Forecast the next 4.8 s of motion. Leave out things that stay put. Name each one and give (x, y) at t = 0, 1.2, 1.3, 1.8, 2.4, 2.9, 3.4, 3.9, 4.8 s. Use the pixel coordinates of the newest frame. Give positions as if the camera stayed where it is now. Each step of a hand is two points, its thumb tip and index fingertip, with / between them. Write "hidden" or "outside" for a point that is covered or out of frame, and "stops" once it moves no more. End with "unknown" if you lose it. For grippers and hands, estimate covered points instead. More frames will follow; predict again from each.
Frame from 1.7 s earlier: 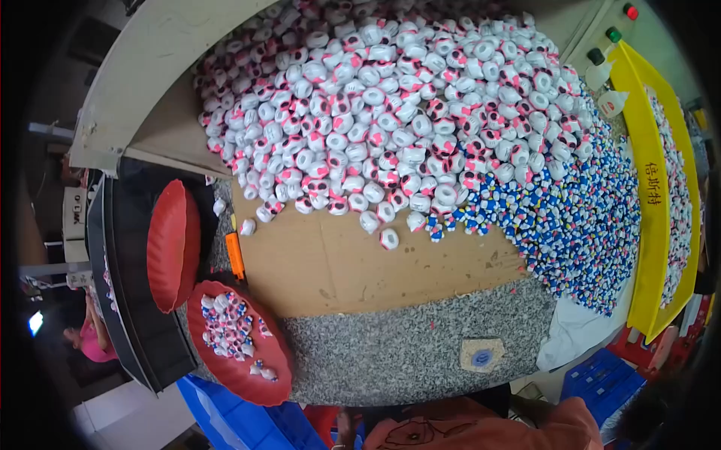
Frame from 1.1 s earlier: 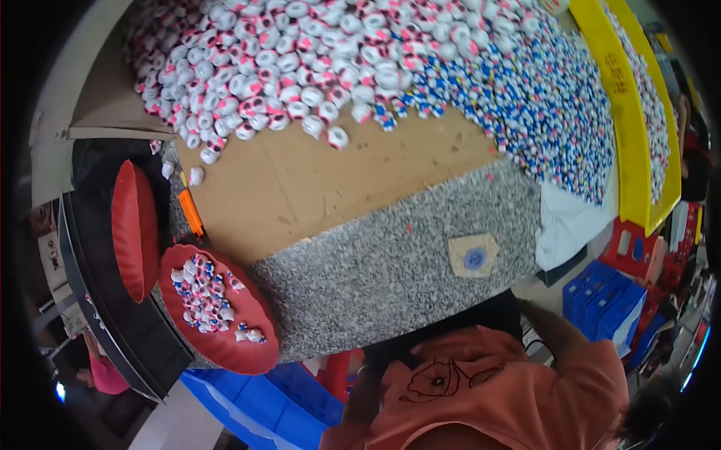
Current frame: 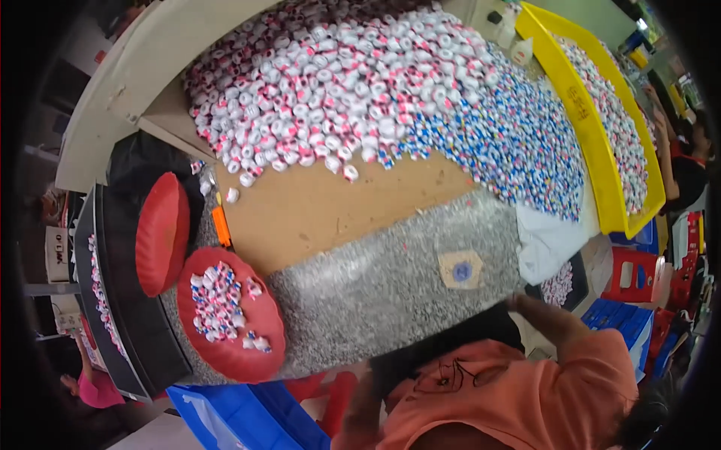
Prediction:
pile of white and pink toy heads: (332, 90) (362, 102) (353, 109) (316, 82) (310, 99) (324, 100) (340, 108) (337, 163) (337, 163)
left hand: (369, 351)/(373, 354) (331, 2)/outside outside (344, 144)/(330, 117) (249, 126)/(232, 135) (299, 127)/(284, 127) (318, 176)/(304, 166) (292, 190)/(272, 181) outside
right hand: (482, 295)/(474, 298) outside outside (390, 118)/(373, 85) (331, 61)/(328, 55) (302, 122)/(303, 114) (326, 171)/(318, 161) (460, 82)/(458, 61) (518, 139)/(516, 119)

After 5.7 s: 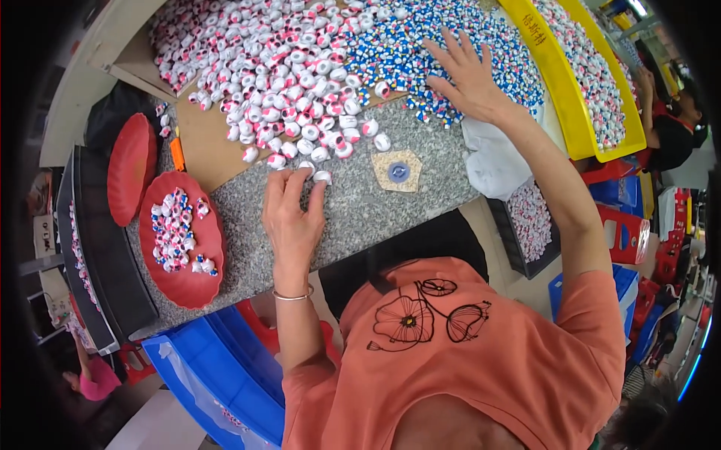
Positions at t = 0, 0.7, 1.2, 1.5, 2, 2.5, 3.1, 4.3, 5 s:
white and pink toy head: hidden (323, 165) (355, 186) (343, 192) (336, 193) (363, 189) (390, 203) hidden hidden
small blue toy body: hidden (412, 111) (452, 160) (434, 162) (399, 172) (399, 168) (399, 202) hidden hidden
left hand: (318, 184)/(308, 172) (331, 176)/(322, 157) (352, 197)/(354, 166) (349, 205)/(340, 176) (344, 206)/(331, 180) (367, 200)/(357, 178) (389, 209)/(398, 189) (375, 153)/(382, 142) (375, 144)/(380, 129)
right hand: (436, 71)/(431, 42) (431, 114)/(414, 104) (459, 166)/(453, 159) (445, 168)/(438, 159) (420, 174)/(409, 170) (410, 169)/(404, 163) (409, 202)/(402, 193) (452, 166)/(438, 155) (461, 156)/(462, 146)

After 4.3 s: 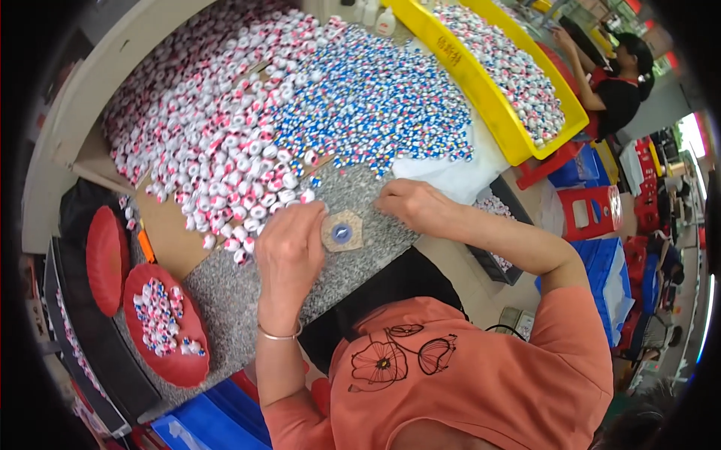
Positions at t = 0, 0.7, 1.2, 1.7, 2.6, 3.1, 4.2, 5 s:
white and pink toy head: hidden (305, 201) (301, 269) (304, 272) (319, 254) (346, 262) hidden hidden
small blue toy body: hidden (398, 194) hidden hidden (342, 228) (351, 256) hidden hidden
white and pink toy head: hidden hidden (322, 195) (322, 195) (322, 195) (322, 195) (322, 195) (313, 254)
left hand: (314, 222)/(317, 211) (314, 213)/(315, 198) (314, 278)/(297, 252) (316, 283)/(301, 259) (325, 264)/(312, 247) (346, 269)/(344, 245) (237, 276)/(228, 263) (322, 265)/(310, 237)
right hand: (393, 212)/(378, 204) (400, 199)/(399, 190) (399, 185)/(385, 176) (395, 197)/(387, 189) (353, 233)/(349, 226) (358, 257)/(349, 252) (390, 195)/(371, 191) (392, 204)/(380, 198)

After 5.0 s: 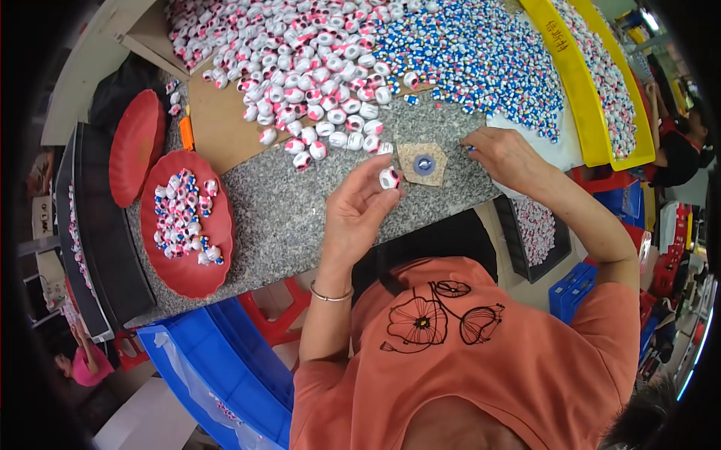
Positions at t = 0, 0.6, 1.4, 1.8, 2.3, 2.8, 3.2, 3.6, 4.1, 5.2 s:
white and pink toy head: (389, 178) (377, 196) (417, 187) (417, 202) hidden hidden hidden hidden hidden hidden
small blue toy body: (469, 147) (441, 163) (427, 178) (429, 202) hidden hidden hidden hidden hidden hidden
white and pink toy head: (385, 148) (385, 148) (385, 148) (385, 148) (385, 148) (379, 174) (372, 198) (379, 188) (399, 182) (410, 190)
small blue toy body: hidden hidden hidden hidden hidden (472, 144) (465, 140) (425, 164) (425, 163) (416, 187)
left hand: (396, 192)/(390, 159) (386, 210)/(379, 179) (415, 194)/(408, 171) (417, 204)/(432, 193) (188, 230)/(172, 214) (382, 154)/(390, 150) (378, 209)/(375, 182) (385, 203)/(375, 173) (401, 195)/(395, 170) (396, 192)/(414, 175)
right hand: (475, 155)/(466, 145) (453, 169)/(448, 161) (433, 179)/(424, 173) (435, 206)/(426, 196) (474, 118)/(462, 110) (482, 148)/(471, 141) (474, 143)/(467, 136) (443, 167)/(438, 162) (438, 169)/(432, 161) (427, 187)/(415, 179)

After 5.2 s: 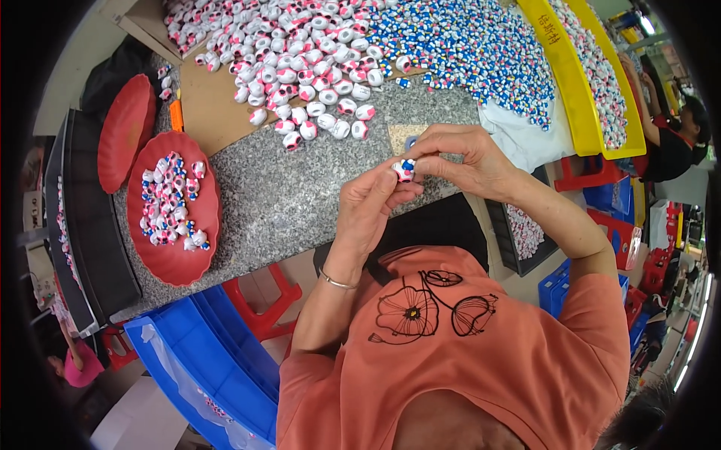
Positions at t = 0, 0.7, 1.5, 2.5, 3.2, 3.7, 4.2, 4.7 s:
white and pink toy head: (359, 129) (359, 129) (354, 146) (416, 170) (222, 201) hidden hidden hidden
small blue toy body: hidden hidden (458, 126) (424, 159) (226, 188) hidden hidden hidden
white and pink toy head: hidden hidden hidden (355, 128) (355, 128) (354, 156) (352, 185) (374, 169)
left hand: (387, 172)/(405, 156) (181, 218)/(163, 207) (365, 157)/(363, 136) (415, 180)/(412, 155) (237, 203)/(219, 182) (351, 140)/(359, 130) (353, 199)/(350, 166) (381, 182)/(375, 153)
right hand: (419, 166)/(407, 158) (479, 106)/(486, 99) (460, 132)/(454, 123) (432, 163)/(424, 160) (476, 102)/(471, 95) (469, 124)/(466, 116) (436, 149)/(428, 142) (434, 146)/(424, 140)

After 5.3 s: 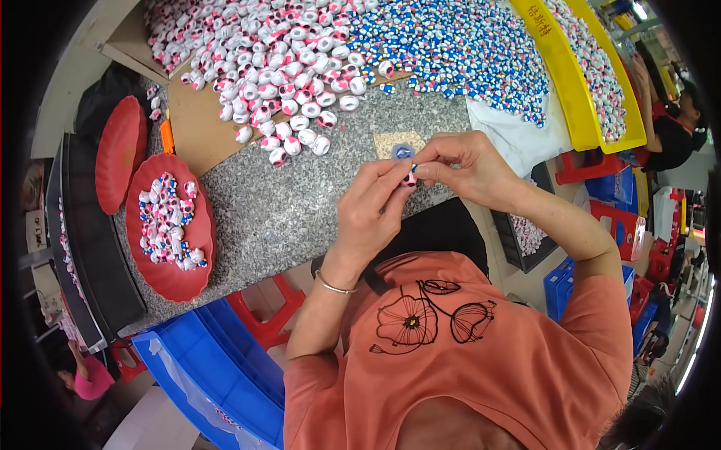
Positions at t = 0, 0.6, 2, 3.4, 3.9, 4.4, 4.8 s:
white and pink toy head: (408, 178) (284, 203) hidden hidden hidden hidden hidden
small blue toy body: (413, 169) (294, 190) hidden hidden hidden hidden hidden
white and pink toy head: (320, 145) (320, 145) (351, 193) (396, 177) (389, 200) hidden hidden
small blue toy body: hidden hidden (449, 143) (407, 167) (399, 196) hidden hidden
left hand: (405, 187)/(406, 162) (292, 209)/(280, 190) (350, 203)/(352, 168) (394, 186)/(389, 164) (391, 201)/(404, 183) (181, 223)/(165, 215) (286, 166)/(278, 149)
right hand: (418, 171)/(414, 170) (420, 115)/(413, 106) (457, 152)/(450, 141) (414, 165)/(404, 165) (410, 193)/(395, 186) (421, 90)/(397, 80) (459, 139)/(454, 130)

